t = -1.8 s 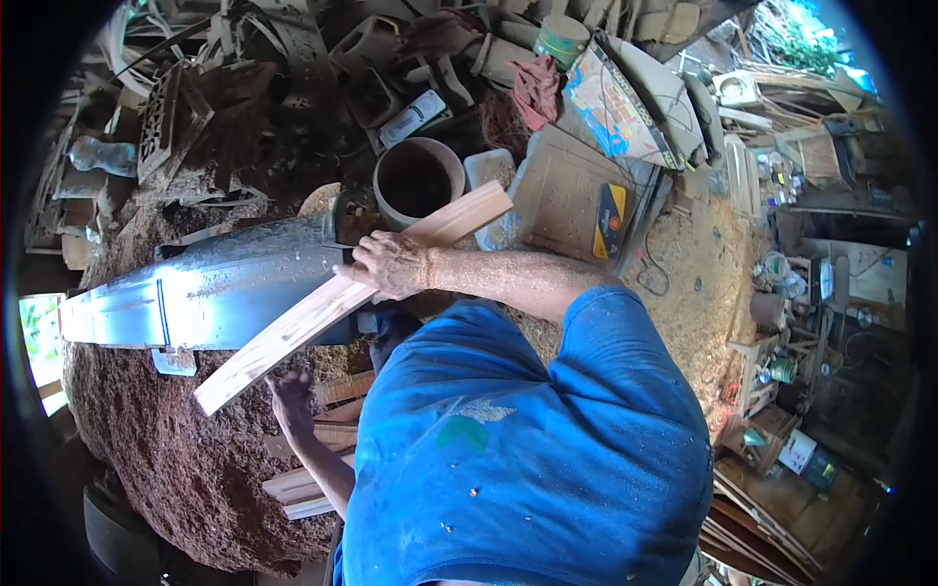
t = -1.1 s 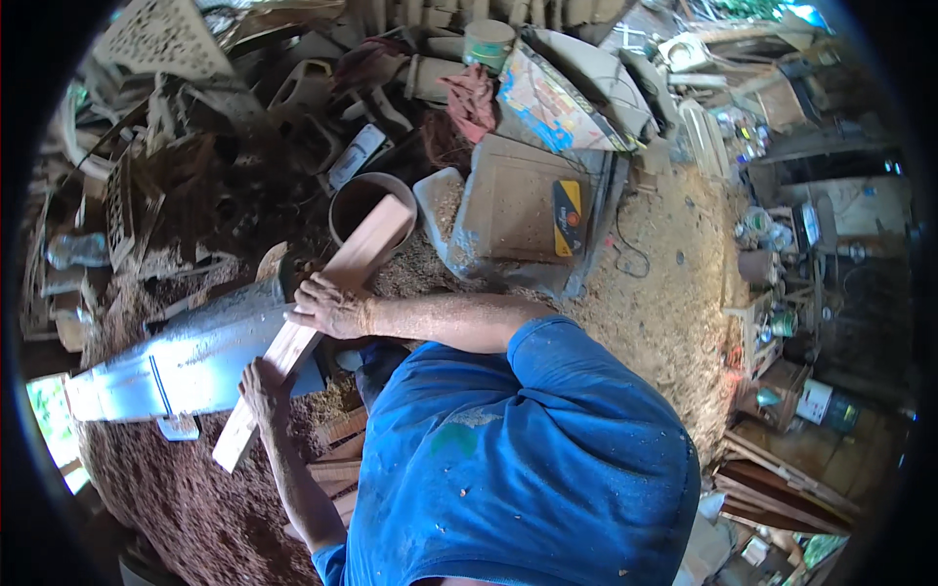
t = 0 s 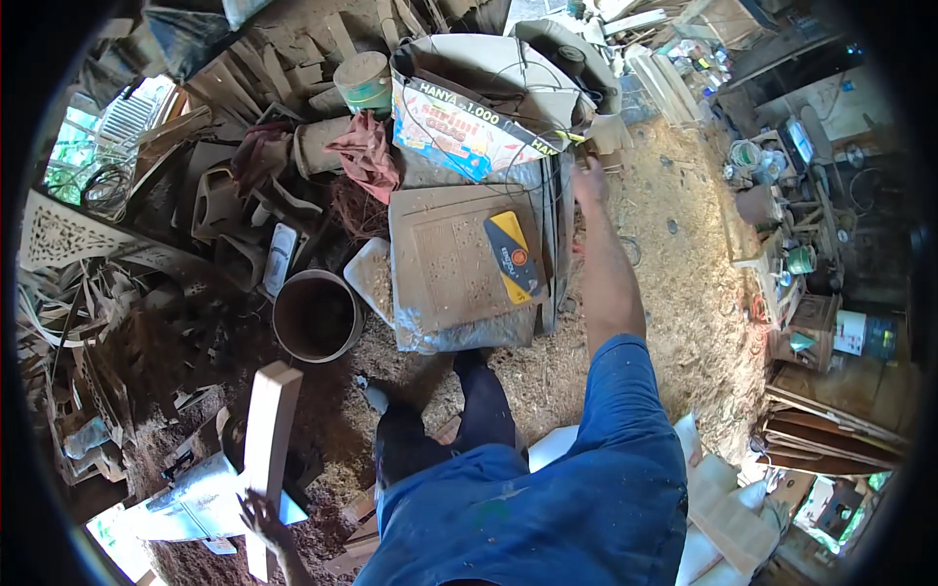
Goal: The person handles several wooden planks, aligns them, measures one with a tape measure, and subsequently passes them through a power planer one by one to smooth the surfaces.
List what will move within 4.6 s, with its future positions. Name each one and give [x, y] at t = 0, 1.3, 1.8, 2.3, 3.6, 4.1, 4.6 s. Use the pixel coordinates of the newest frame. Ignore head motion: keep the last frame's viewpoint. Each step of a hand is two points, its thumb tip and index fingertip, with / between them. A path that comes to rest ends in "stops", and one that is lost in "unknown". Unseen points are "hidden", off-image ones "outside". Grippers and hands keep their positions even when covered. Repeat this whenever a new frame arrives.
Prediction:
pair of pale planed wooden planks: [264, 472] [264, 471] [269, 497] [267, 504] [261, 506] [253, 512] [253, 512]
yellow measuring tape: hidden [511, 234] [284, 474] [289, 476] [376, 527] [388, 508] [329, 576]
left hand: [268, 502]/[251, 489] [273, 493]/[249, 481] [285, 492]/[260, 476] [287, 493]/[252, 471] [278, 495]/[245, 475] [245, 519]/[250, 506] [267, 524]/[263, 517]
right hand: [570, 167]/[584, 160] [482, 182]/[455, 164] [294, 487]/[288, 474] [295, 485]/[309, 492] [273, 511]/[247, 492] [771, 419]/[765, 396] [309, 539]/[300, 527]

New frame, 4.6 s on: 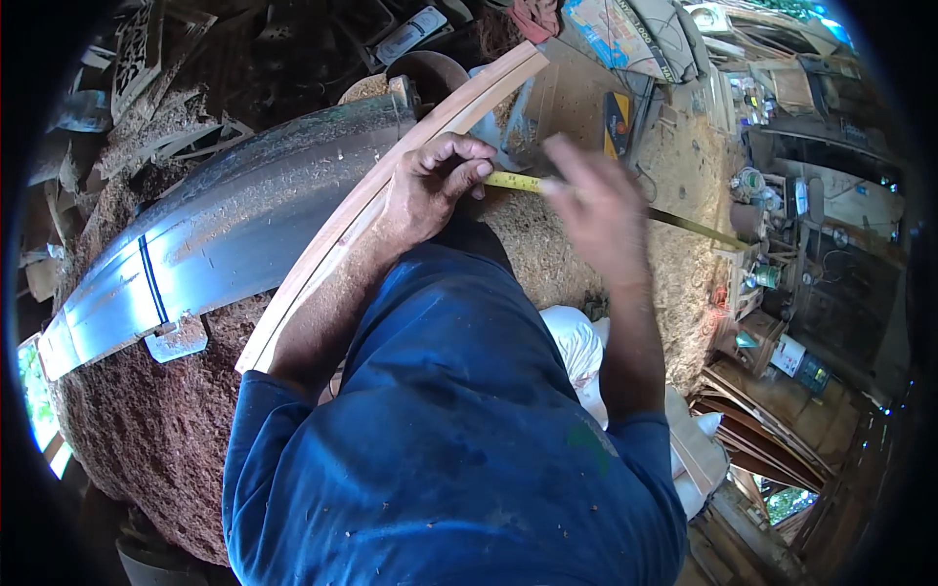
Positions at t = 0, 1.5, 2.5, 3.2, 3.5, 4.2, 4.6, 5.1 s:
pair of pale planed wooden planks: [375, 190] [361, 213] [373, 195] [372, 195] [370, 200] [365, 199] stops
yellow measuring tape: [645, 212] [442, 166] [440, 168] [439, 167] [440, 168] [455, 143] [453, 132] [469, 106]
left hand: [486, 168]/[487, 156] [396, 171]/[402, 146] [409, 201]/[396, 139] stops
right hand: [578, 188]/[589, 163] [457, 184]/[454, 167] [453, 185]/[453, 168] [453, 188]/[453, 169] [452, 188]/[452, 170] [471, 161]/[469, 140] [473, 150]/[470, 126] [486, 122]/[479, 105]

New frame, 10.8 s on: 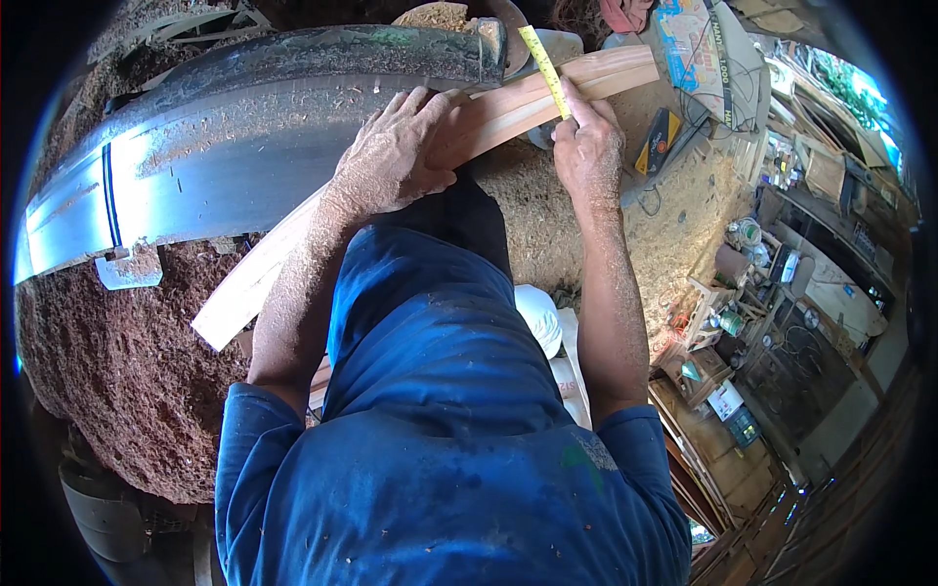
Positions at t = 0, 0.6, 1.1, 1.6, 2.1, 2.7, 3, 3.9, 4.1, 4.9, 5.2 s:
pair of pale planed wooden planks: [406, 152] [411, 152] [387, 184] [506, 126] [467, 116] [425, 147] [388, 166] [646, 121] [634, 115] [629, 112] [639, 101]
yellow measuring tape: [553, 82] [628, 68] [697, 137] [706, 43] [733, 74] hidden hidden [748, 99] [748, 99] hidden hidden
left hand: [445, 176]/[458, 91] [446, 177]/[458, 100] [468, 194]/[455, 130] [614, 130]/[609, 126] [419, 140]/[401, 111] [324, 251]/[295, 255] [354, 279]/[331, 282] [490, 36]/outside [474, 41]/[460, 7] [510, 43]/outside [566, 57]/[555, 28]
right hand: [568, 120]/[567, 82] [644, 106]/[658, 71] [554, 133]/[536, 118] [685, 114]/[693, 79] [727, 141]/[729, 140] [481, 194]/[444, 123] [415, 171]/[354, 128] [636, 129]/[656, 126] [629, 113]/[640, 115] [629, 109]/[637, 104] outside

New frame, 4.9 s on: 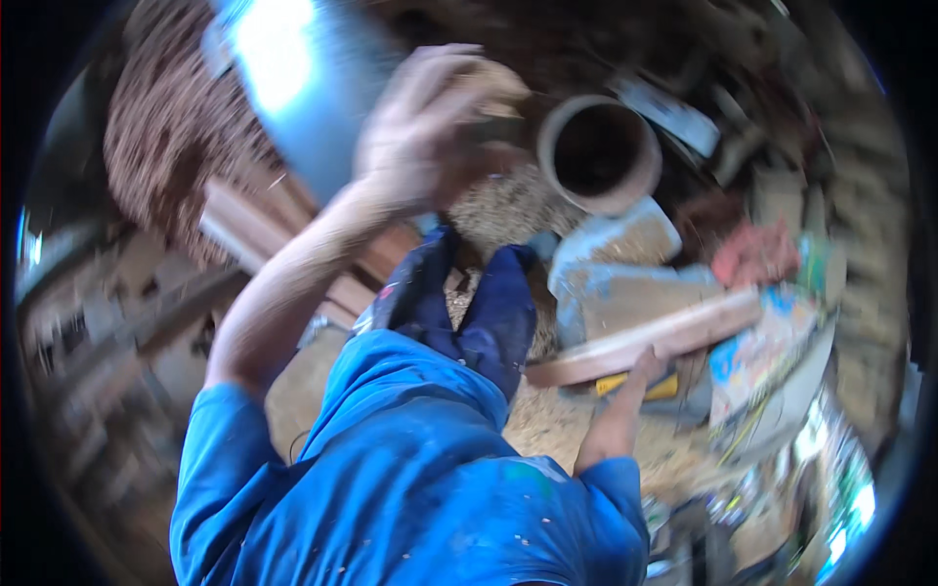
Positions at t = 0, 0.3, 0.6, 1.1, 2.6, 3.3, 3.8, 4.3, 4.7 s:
pair of pale planed wooden planks: [648, 344] [669, 343] stops
rough-sawn orange-brown plank: [362, 214] [362, 214] [362, 214] [358, 204] [169, 299] [246, 196] [427, 268] [396, 271] [383, 275]
left hand: [505, 154]/[503, 87] [488, 204]/[475, 155] [335, 257]/[324, 246] [373, 208]/[355, 221] [154, 316]/[161, 269] [165, 168]/[205, 100] [336, 156]/[339, 122] [321, 191]/[365, 183] [306, 196]/[353, 169]
right hand: [652, 342]/[664, 346] [690, 187]/[712, 176] [500, 32]/[529, 16] [599, 32]/[634, 12] [283, 245]/[260, 189] [448, 403]/[421, 347] [545, 452]/[470, 421] [484, 434]/[423, 379] [439, 384]/[387, 357]

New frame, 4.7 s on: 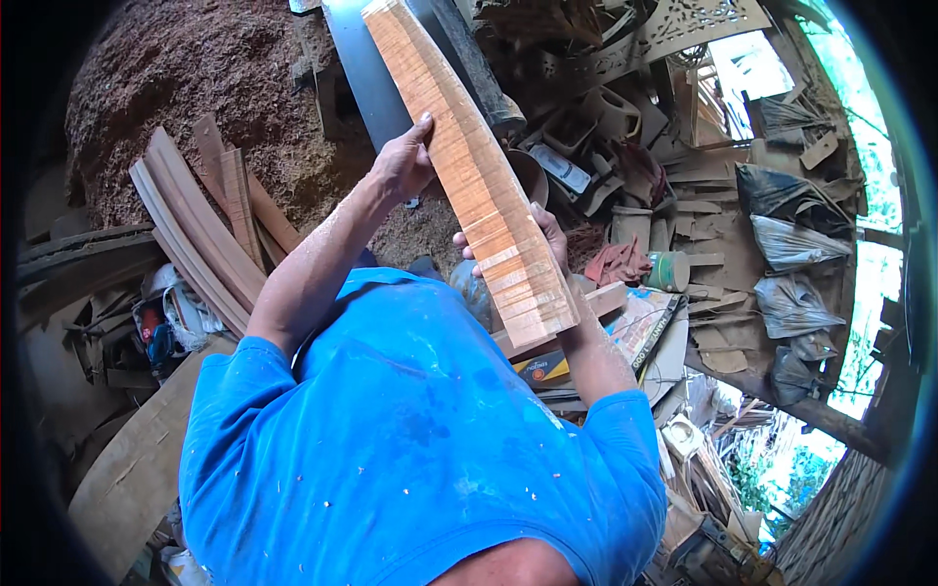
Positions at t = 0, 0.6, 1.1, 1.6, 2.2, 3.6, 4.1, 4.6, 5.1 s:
rough-sawn orange-brown plank: [472, 168] [438, 120] [461, 132] [414, 113] [404, 98] [377, 44] [367, 23] outside outside
left hand: [426, 113]/[446, 116] [366, 49]/[413, 41] [397, 69]/[436, 78] [419, 98]/[397, 83] [338, 77]/[341, 81] [342, 82]/[357, 87] [344, 81]/[354, 86] [355, 64]/[349, 73] [357, 62]/[349, 78]
right hand: [537, 201]/[468, 215] [493, 118]/[428, 105] [543, 162]/[474, 142] [433, 244]/[446, 181] [381, 135]/[385, 96] [363, 62]/[369, 34] [351, 29]/[359, 6] outside outside

